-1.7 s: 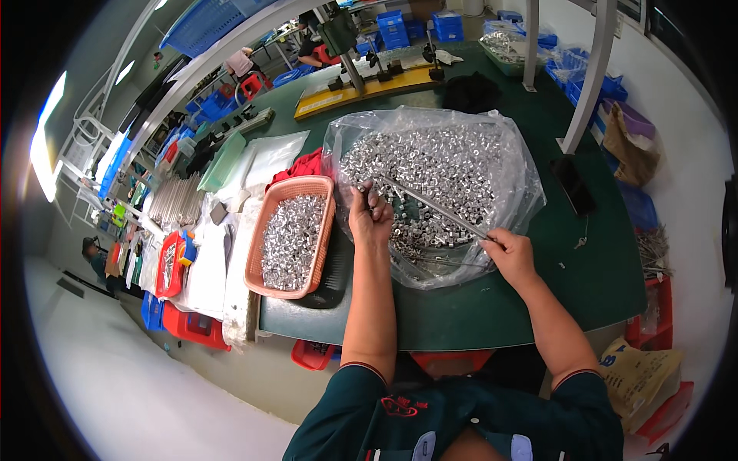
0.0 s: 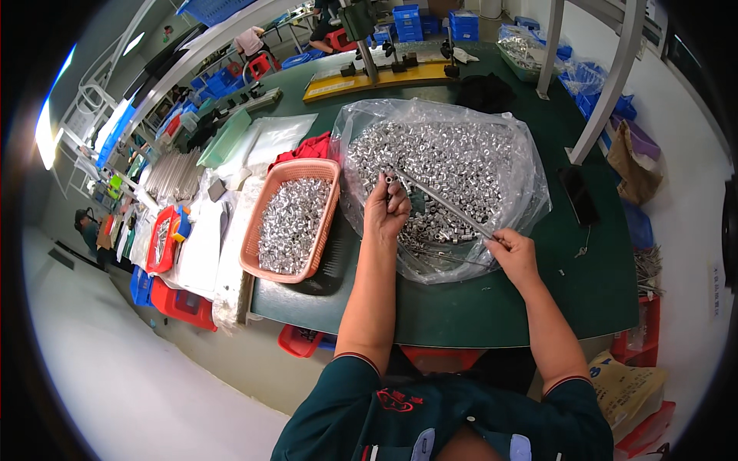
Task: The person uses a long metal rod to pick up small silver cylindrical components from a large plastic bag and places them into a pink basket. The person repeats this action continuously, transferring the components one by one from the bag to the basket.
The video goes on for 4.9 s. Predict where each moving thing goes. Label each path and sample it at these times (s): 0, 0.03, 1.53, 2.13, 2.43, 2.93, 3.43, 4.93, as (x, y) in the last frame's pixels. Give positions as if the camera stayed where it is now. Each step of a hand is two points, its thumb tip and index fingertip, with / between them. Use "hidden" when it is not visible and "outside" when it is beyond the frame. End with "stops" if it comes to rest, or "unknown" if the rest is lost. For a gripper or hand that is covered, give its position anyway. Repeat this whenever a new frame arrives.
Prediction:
long metal rod: (446, 205) (446, 205) (445, 211) (453, 205) (450, 206) (444, 211) (448, 214) (461, 272)
handful of small silver components: (391, 191) (391, 191) (391, 193) (378, 196) (383, 196) (380, 191) (381, 187) (423, 239)
left hand: (378, 175)/(388, 175) (378, 175)/(388, 175) (392, 174)/(396, 185) (362, 182)/(375, 183) (383, 185)/(383, 177) (384, 184)/(377, 173) (391, 184)/(382, 173) (418, 207)/(424, 218)
right hand: (488, 242)/(492, 240) (488, 242)/(492, 241) (487, 244)/(493, 241) (488, 241)/(494, 239) (488, 242)/(493, 240) (485, 245)/(490, 243) (490, 243)/(496, 239) (485, 313)/(487, 312)

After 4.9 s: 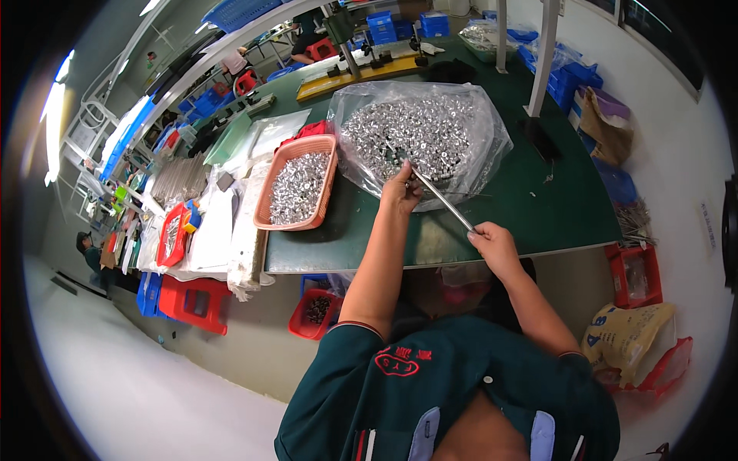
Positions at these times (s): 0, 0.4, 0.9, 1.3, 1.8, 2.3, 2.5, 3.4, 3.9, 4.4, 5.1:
long metal rod: (444, 202) (445, 201) (455, 211) (447, 209) (447, 205) (451, 203) (454, 206) (411, 137) (392, 133) stops
left hand: (401, 158)/(408, 167) (393, 168)/(400, 165) (396, 169)/(402, 162) (403, 167)/(407, 158) (406, 164)/(417, 160) (408, 175)/(412, 163) (403, 172)/(408, 162) (404, 170)/(410, 164) (413, 174)/(419, 169) stops
right hand: (472, 234)/(474, 235) (477, 239)/(477, 243) (490, 252)/(488, 256) (483, 249)/(481, 251) (480, 245)/(478, 248) (483, 244)/(482, 248) (485, 247)/(484, 251) (444, 183)/(447, 190) (423, 174)/(424, 179) stops

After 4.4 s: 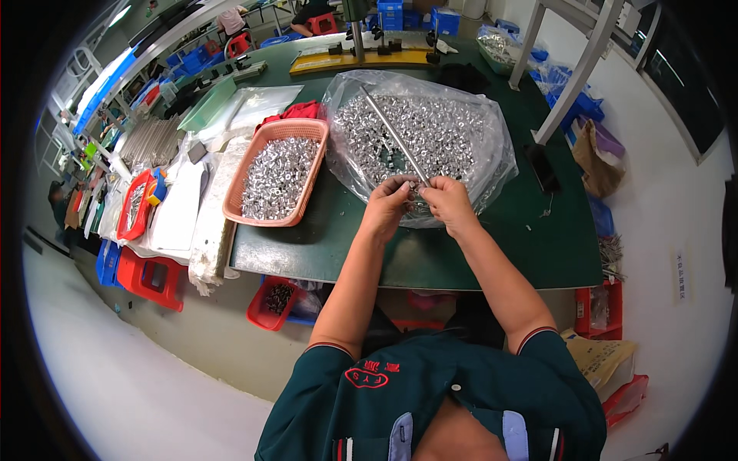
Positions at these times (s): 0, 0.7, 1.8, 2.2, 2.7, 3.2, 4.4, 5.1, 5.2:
long metal rod: (395, 136) (399, 137) (390, 133) (387, 135) (390, 138) (391, 142) (392, 139) (421, 193) (423, 201)
left hand: (408, 186)/(414, 180) (409, 187)/(416, 182) (403, 182)/(409, 178) (405, 183)/(410, 180) (397, 182)/(402, 178) (395, 181)/(402, 177) (398, 188)/(406, 185) (359, 170)/(366, 171) (358, 168)/(363, 169)
right hand: (422, 189)/(424, 194) (420, 189)/(422, 195) (412, 188)/(414, 190) (413, 189)/(415, 192) (415, 188)/(418, 193) (415, 190)/(417, 193) (420, 186)/(421, 191) (455, 235)/(457, 241) (458, 245)/(459, 250)

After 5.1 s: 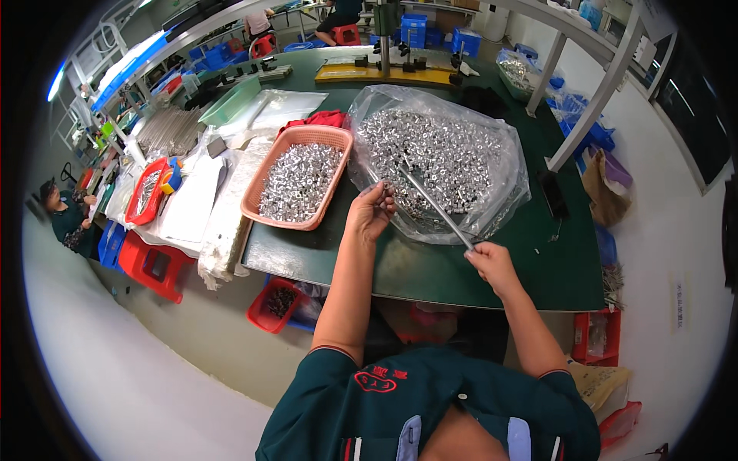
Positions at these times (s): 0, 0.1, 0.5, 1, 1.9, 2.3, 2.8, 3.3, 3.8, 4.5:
long metal rod: (438, 210) (439, 218) (439, 232) (454, 233) (342, 186) (370, 226) (476, 221) (507, 223) (505, 210) (507, 230)
left hand: (380, 183)/(387, 184) (379, 180)/(384, 181) (388, 183)/(392, 180) (411, 180)/(409, 182) (376, 198)/(396, 206) (296, 185)/(326, 180) (381, 182)/(388, 183) (387, 210)/(384, 206) (257, 212)/(264, 220) (252, 197)/(257, 197)
right hand: (468, 253)/(468, 259) (469, 263)/(470, 267) (470, 278)/(470, 282) (479, 277)/(481, 277) (393, 218)/(393, 203) (432, 258)/(431, 234) (490, 275)/(488, 275) (517, 266)/(519, 261) (517, 234)/(519, 228) (438, 221)/(441, 216)

